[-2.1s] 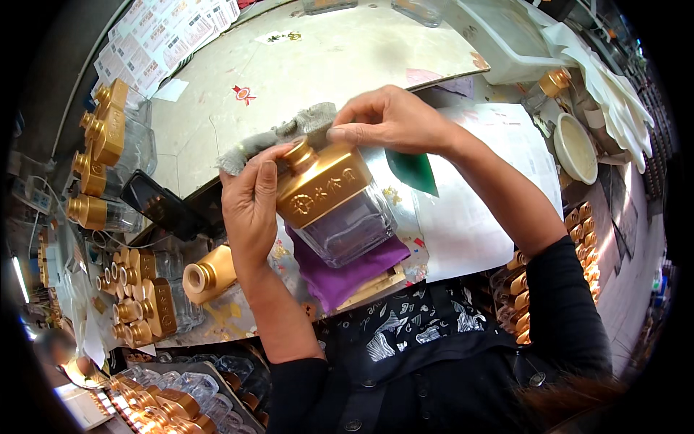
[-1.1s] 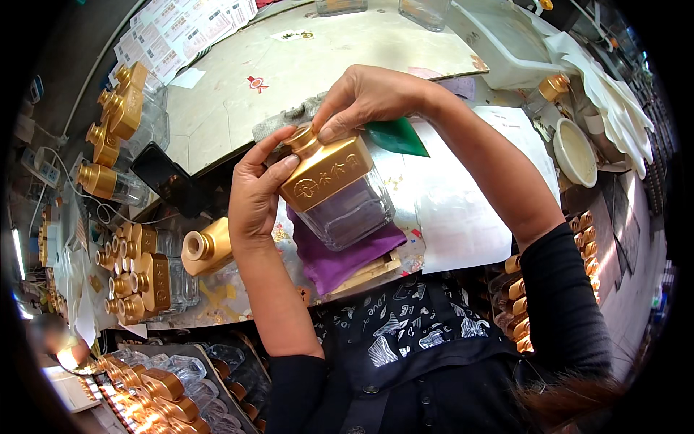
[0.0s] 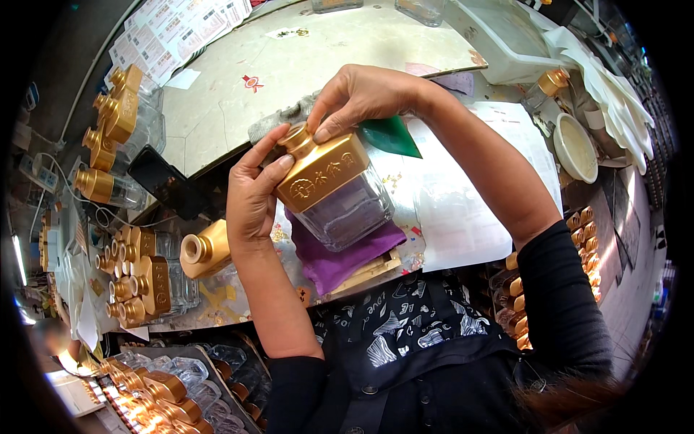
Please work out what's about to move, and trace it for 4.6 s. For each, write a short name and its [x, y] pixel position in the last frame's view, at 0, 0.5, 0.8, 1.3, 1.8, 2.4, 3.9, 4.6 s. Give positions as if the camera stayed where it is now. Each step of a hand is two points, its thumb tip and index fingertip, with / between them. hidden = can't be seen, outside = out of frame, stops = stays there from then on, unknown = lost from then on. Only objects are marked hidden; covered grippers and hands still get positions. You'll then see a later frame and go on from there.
square glass bottle with gold top: [333, 188] [334, 188] [335, 188] [336, 187] [335, 187] [334, 187] [336, 181] [342, 201]
green plastic squeegee: [390, 136] [393, 133] [393, 133] [395, 133] [394, 134] [392, 136] [441, 204] [410, 155]
small grey wiping cloth: hidden hidden hidden hidden hidden hidden [257, 161] [267, 175]
left hand: [291, 159]/[285, 127] [292, 160]/[286, 127] [292, 161]/[286, 127] [293, 160]/[287, 127] [292, 159]/[287, 125] [292, 160]/[286, 126] [279, 161]/[272, 133] [308, 183]/[288, 149]
right hand: [319, 140]/[313, 132] [320, 140]/[313, 133] [320, 141]/[315, 134] [321, 139]/[318, 136] [323, 139]/[318, 135] [318, 137]/[320, 135] [413, 151]/[409, 166] [330, 171]/[335, 144]

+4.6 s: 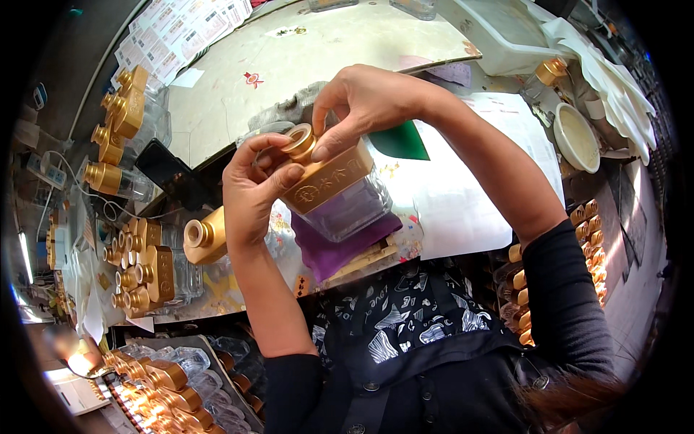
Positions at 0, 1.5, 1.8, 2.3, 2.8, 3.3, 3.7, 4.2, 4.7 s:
square glass bottle with gold top: [335, 187] [331, 182] [336, 184] [331, 212] [384, 44] [386, 7] [384, 10] outside outside
square glass bottle with gold top: [332, 3] [332, 3] [332, 3] [332, 3] [332, 3] [332, 3] outside outside outside
green plastic squeegee: [400, 141] [387, 128] [393, 125] [428, 201] [465, 20] outside outside outside outside
small grey wiping cloth: [264, 163] hidden hidden [277, 163] [150, 244] outside hidden hidden hidden
left hand: [301, 169]/[284, 138] [291, 153]/[284, 129] [291, 152]/[285, 120] [277, 169]/[268, 147] [176, 245]/[164, 222] outside outside outside outside
right hand: [322, 157]/[329, 134] [318, 147]/[317, 135] [318, 123]/[316, 119] [340, 235]/[326, 202] outside outside outside outside outside

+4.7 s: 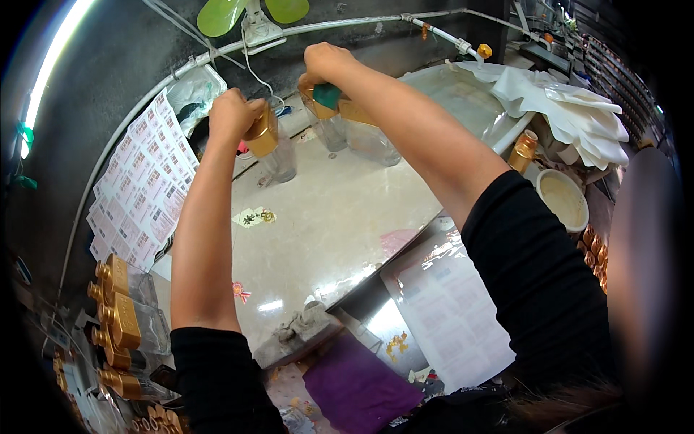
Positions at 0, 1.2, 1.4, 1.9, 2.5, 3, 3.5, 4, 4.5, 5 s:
square glass bottle with gold top: [326, 117] [334, 129] stops
square glass bottle with gold top: [270, 142] [299, 141] stops
square glass bottle with gold top: [127, 278] [127, 296] [115, 292] [322, 358] [338, 376] stops
green plastic squeegee: [326, 97] [490, 393] [493, 393] [493, 390] [505, 383] [514, 378] [442, 286] [442, 284] [585, 314] [543, 290]
small grey wiping cloth: hidden hidden [45, 294] [292, 320] [384, 416] [403, 412] [380, 400] [379, 400] [378, 398] [370, 395]
white cover paper sheet: [449, 304] [449, 304] [449, 304] [449, 304] [449, 304] [449, 304] [471, 306] [472, 311] [519, 309] [539, 316]
left hand: [260, 102]/[241, 110] [111, 281]/[105, 275] [87, 294]/[76, 270] [289, 348]/[289, 316] [407, 418]/[407, 408] [431, 409]/[432, 402] [409, 399]/[410, 393] [408, 397]/[409, 391] [405, 396]/[407, 390] [392, 394]/[389, 380]
right hand: [308, 89]/[314, 74] [456, 368]/[452, 376] [456, 369]/[453, 375] [456, 369]/[452, 363] [470, 382]/[470, 376] [474, 363]/[474, 358] [405, 272]/[403, 267] [409, 269]/[410, 265] [565, 287]/[567, 284] [527, 271]/[532, 263]

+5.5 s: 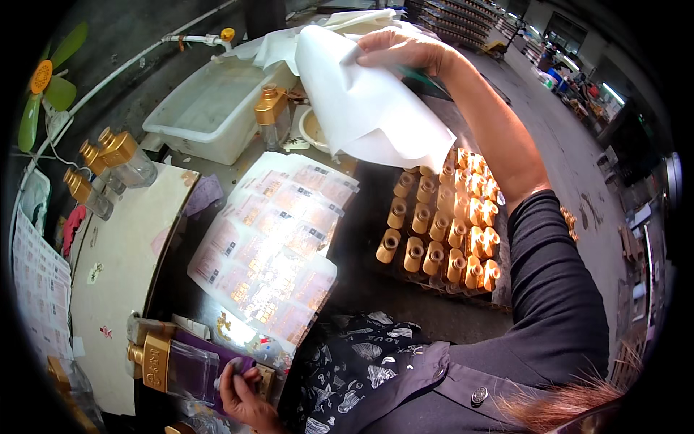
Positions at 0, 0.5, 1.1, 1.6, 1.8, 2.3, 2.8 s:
green plastic squeegee: [419, 76] [371, 31] [325, 138] [365, 186] [380, 196] [372, 266] [366, 284]
small grey wiping cloth: [233, 369] [279, 342] [329, 341] [265, 360] outside outside [184, 411]
white cover paper sheet: [369, 103] [335, 48] [341, 87] [341, 87] hidden hidden hidden
left hand: [236, 375]/[228, 360] [275, 345]/[277, 334] [329, 342]/[329, 329] [283, 367]/[279, 354] outside outside [190, 414]/[178, 402]
right hand: [363, 66]/[348, 67] [353, 12]/[355, 20] [288, 139]/[296, 146] [330, 176]/[330, 182] [349, 177]/[348, 178] [335, 243]/[342, 249] [323, 266]/[330, 272]

